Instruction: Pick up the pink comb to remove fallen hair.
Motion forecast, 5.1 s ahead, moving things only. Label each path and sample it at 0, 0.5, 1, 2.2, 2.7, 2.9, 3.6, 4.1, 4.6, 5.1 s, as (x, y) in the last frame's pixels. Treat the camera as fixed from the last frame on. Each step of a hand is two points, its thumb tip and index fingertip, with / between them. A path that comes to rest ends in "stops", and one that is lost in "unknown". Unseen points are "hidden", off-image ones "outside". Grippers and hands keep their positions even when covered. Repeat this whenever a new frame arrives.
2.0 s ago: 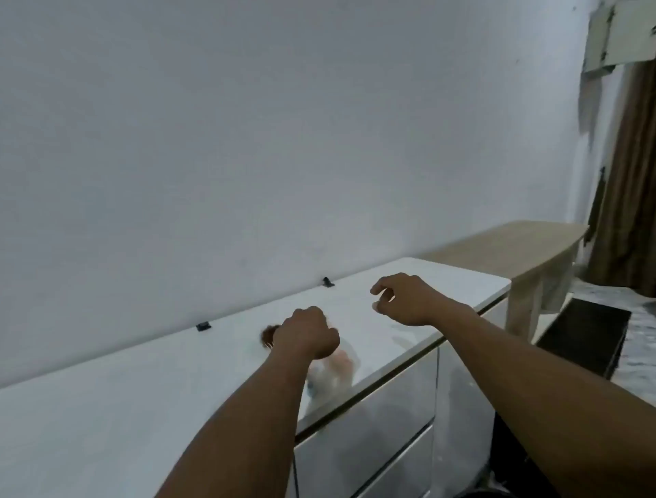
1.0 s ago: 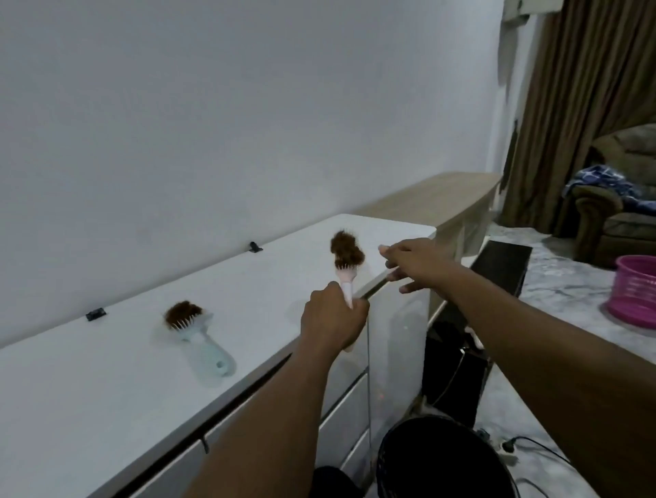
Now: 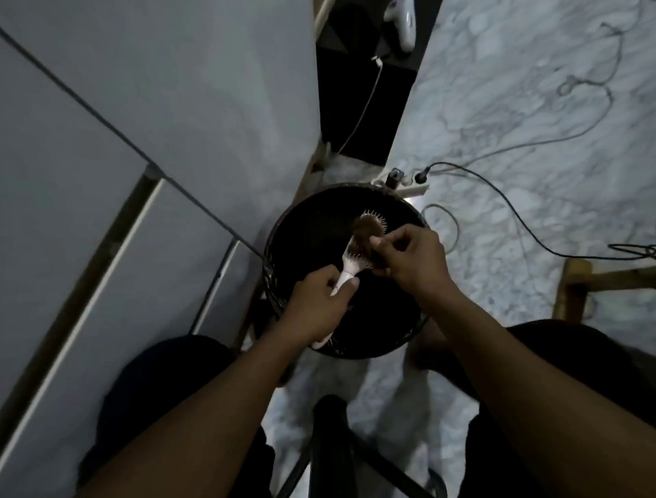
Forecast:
pink hairbrush: (348, 271) (351, 253) (356, 247) (354, 244) (338, 237) (352, 240) (356, 242) (363, 248) (348, 256) (355, 266)
clump of brown hair: (366, 230) (369, 210) (375, 213) (377, 220) hidden hidden hidden hidden hidden hidden
left hand: (356, 279)/(338, 298) (357, 256)/(346, 262) (365, 252)/(352, 260) (365, 246)/(349, 260) (349, 238)/(338, 252) (360, 242)/(348, 256) (362, 242)/(355, 263) (368, 249)/(356, 269) (355, 259)/(338, 273) (359, 266)/(343, 282)
right hand: (371, 239)/(379, 250) (351, 209)/(370, 205) (390, 212)/(381, 212) (370, 214)/(374, 212) (366, 253)/(370, 239) (365, 216)/(366, 218) (385, 199)/(375, 215) (370, 211)/(382, 211) (412, 216)/(401, 228) (356, 231)/(366, 238)

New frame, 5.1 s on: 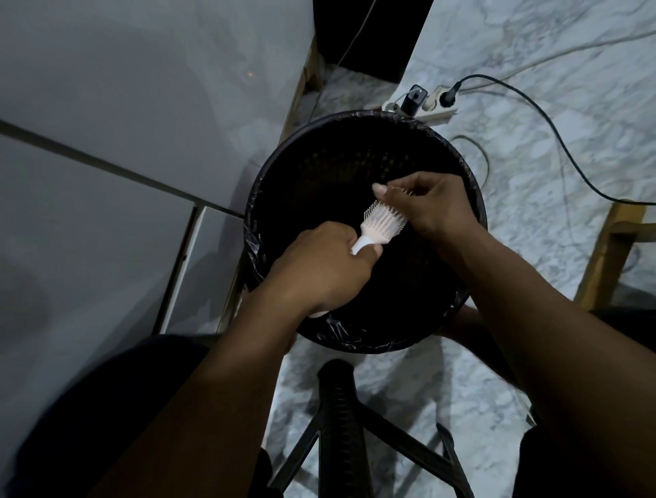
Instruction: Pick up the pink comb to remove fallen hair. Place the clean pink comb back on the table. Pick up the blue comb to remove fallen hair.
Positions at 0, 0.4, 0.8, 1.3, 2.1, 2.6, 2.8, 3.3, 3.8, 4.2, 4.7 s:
pink hairbrush: (370, 237) (368, 237) (333, 239) hidden hidden hidden hidden hidden hidden hidden hidden
left hand: (379, 242)/(355, 265) (375, 249)/(350, 269) (341, 243)/(319, 284) unknown
right hand: (372, 187)/(384, 194) (437, 171)/(420, 203) (404, 223)/(415, 213) unknown

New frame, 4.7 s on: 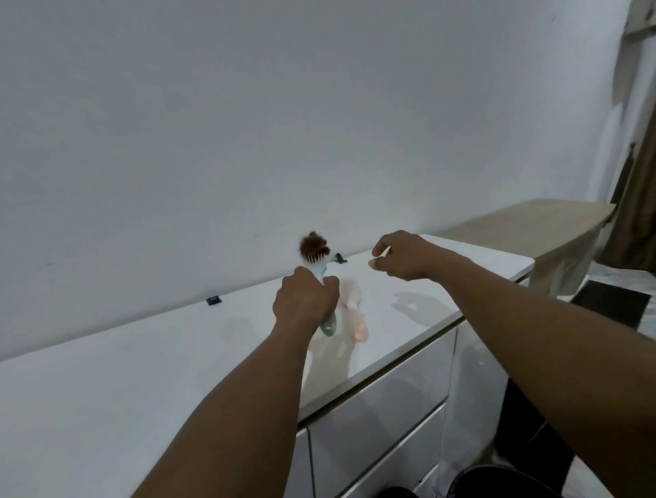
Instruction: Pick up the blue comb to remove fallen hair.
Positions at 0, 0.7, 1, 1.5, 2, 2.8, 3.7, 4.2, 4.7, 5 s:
light blue hairbrush: (320, 279) (550, 388) (542, 483) outside outside outside outside outside outside outside
clump of brown hair: (314, 245) (552, 351) (548, 451) outside (541, 497) outside (555, 495) outside outside hidden
left hand: (325, 280)/(314, 289) (559, 395)/(539, 402) (553, 495)/outside outside outside outside outside outside outside outside
right hand: (369, 261)/(375, 258) (556, 344)/(560, 355) (557, 454)/(565, 465) outside (542, 483)/(548, 497) (549, 496)/outside (541, 495)/(543, 494) (539, 497)/(543, 496) outside outside

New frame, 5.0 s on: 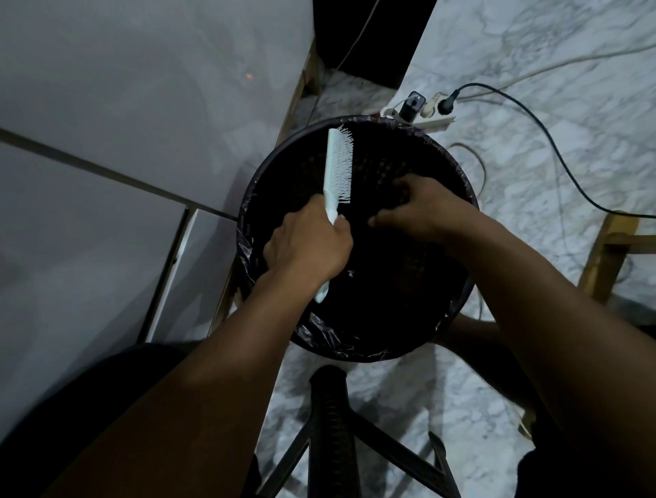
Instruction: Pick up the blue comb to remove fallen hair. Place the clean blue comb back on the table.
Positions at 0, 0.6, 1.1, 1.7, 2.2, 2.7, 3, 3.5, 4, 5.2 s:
light blue hairbrush: (331, 212) (364, 217) (356, 234) (344, 238) (343, 245) (330, 247) (339, 204) hidden hidden hidden
left hand: (343, 212)/(333, 218) (380, 221)/(379, 229) (374, 239)/(367, 255) (361, 244)/(350, 247) (356, 254)/(341, 252) (344, 251)/(327, 262) (362, 208)/(328, 227) unknown
right hand: (368, 216)/(386, 185) (395, 155)/(402, 177) (357, 193)/(376, 180) (373, 184)/(374, 212) (385, 200)/(393, 215) (376, 234)/(381, 206) (413, 154)/(419, 100) unknown

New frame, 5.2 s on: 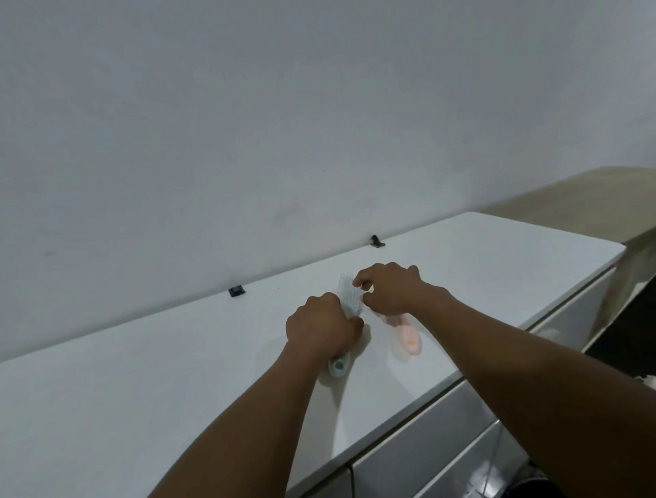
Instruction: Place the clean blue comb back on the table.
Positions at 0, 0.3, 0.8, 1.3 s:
pink hairbrush: (402, 325) (402, 325) (395, 310) (326, 293)
light blue hairbrush: (346, 318) (341, 323) (339, 318) (270, 299)
left hand: (355, 315)/(336, 316) (355, 315)/(329, 316) (346, 321)/(335, 319) (271, 303)/(261, 308)
right hand: (365, 292)/(352, 282) (379, 286)/(373, 279) (390, 311)/(400, 296) (322, 296)/(333, 282)

